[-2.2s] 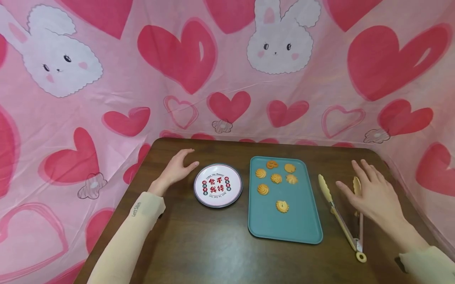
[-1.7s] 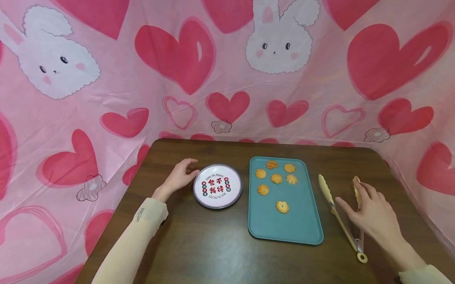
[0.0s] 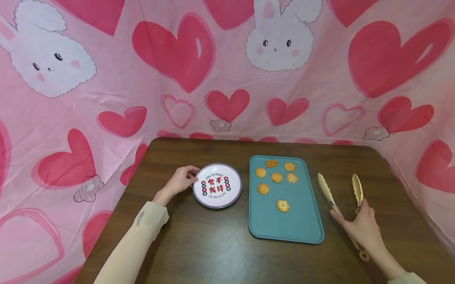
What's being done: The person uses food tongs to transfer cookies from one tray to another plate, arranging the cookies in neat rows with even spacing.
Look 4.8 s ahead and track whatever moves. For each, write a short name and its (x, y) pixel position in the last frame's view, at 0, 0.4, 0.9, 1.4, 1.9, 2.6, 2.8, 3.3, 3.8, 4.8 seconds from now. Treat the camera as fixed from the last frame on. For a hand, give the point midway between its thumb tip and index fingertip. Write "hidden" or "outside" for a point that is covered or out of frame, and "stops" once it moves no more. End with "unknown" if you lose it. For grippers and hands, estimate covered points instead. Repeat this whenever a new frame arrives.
yellow-tipped metal tongs: (347, 212) (346, 210) (342, 205) (338, 200) (338, 190) (334, 182) (329, 180) (321, 173) (317, 170) (314, 170)
right hand: (352, 207) (351, 206) (348, 203) (343, 198) (341, 194) (337, 186) (333, 184) (323, 174) (317, 170) (315, 171)

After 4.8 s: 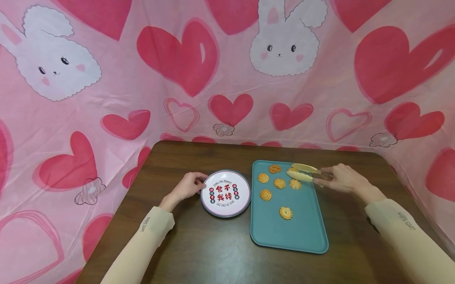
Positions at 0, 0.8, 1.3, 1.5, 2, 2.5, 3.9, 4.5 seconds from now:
yellow-tipped metal tongs: (318, 177) (311, 173) (293, 171) (282, 171) (264, 173) (251, 176) (241, 180) (241, 181)
round golden cookie: (293, 170) (286, 166) (266, 167) (256, 168) (239, 173) (229, 176) (219, 181) (219, 181)
right hand: (319, 177) (312, 173) (292, 172) (282, 173) (263, 176) (250, 179) (240, 182) (241, 182)

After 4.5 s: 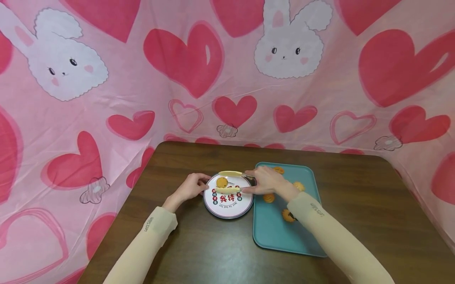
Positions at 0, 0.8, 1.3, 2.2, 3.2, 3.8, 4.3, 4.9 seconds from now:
yellow-tipped metal tongs: (244, 182) (278, 171) (301, 172) (324, 190) (325, 194) (326, 195) (326, 194) (323, 186)
star-shaped golden cookie: (299, 186) (299, 186) (299, 186) (299, 186) (299, 186) (297, 185) (297, 184) (294, 178)
right hand: (244, 184) (278, 173) (302, 175) (327, 192) (328, 196) (328, 196) (328, 196) (325, 189)

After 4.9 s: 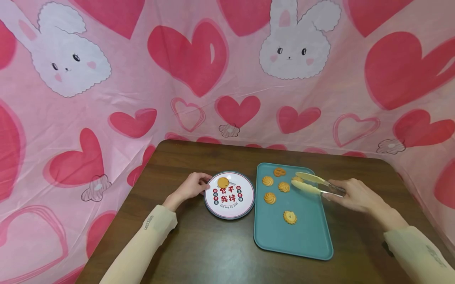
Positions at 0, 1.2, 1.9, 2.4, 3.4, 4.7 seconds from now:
yellow-tipped metal tongs: (326, 189) (285, 179) (271, 181) (263, 183) (260, 183) (282, 176)
star-shaped golden cookie: (297, 180) (258, 175) (247, 180) (241, 182) (238, 183) (237, 183)
right hand: (328, 191) (285, 181) (271, 184) (263, 186) (260, 185) (282, 178)

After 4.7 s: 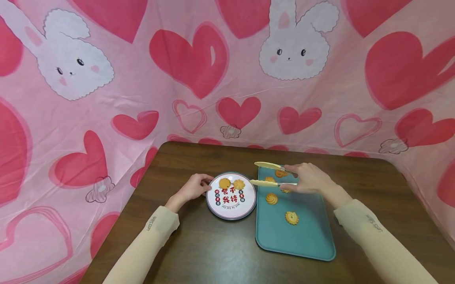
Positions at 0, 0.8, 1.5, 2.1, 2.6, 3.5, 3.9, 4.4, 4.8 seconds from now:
yellow-tipped metal tongs: (283, 177) (310, 191) (319, 218) (321, 224) (320, 224) (320, 223) (318, 215) (306, 203) (295, 193)
pale yellow swirl cookie: (291, 218) (291, 218) (291, 218) (291, 218) (291, 217) (291, 216) (289, 210) (278, 198) (267, 190)
right hand: (283, 179) (313, 194) (323, 222) (323, 229) (323, 229) (323, 228) (322, 221) (309, 207) (297, 197)

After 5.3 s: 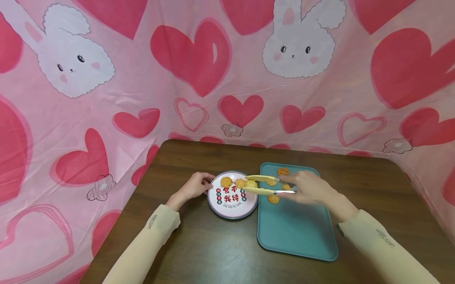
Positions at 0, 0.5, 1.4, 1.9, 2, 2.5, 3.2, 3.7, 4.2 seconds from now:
yellow-tipped metal tongs: (278, 186) (259, 184) (245, 191) (242, 193) (242, 193) (242, 193) (244, 190) (258, 182) (279, 178)
pale yellow swirl cookie: (251, 185) (235, 184) (222, 190) (219, 192) stops
right hand: (279, 190) (260, 190) (244, 193) (240, 194) (240, 194) (240, 195) (243, 192) (258, 185) (280, 180)

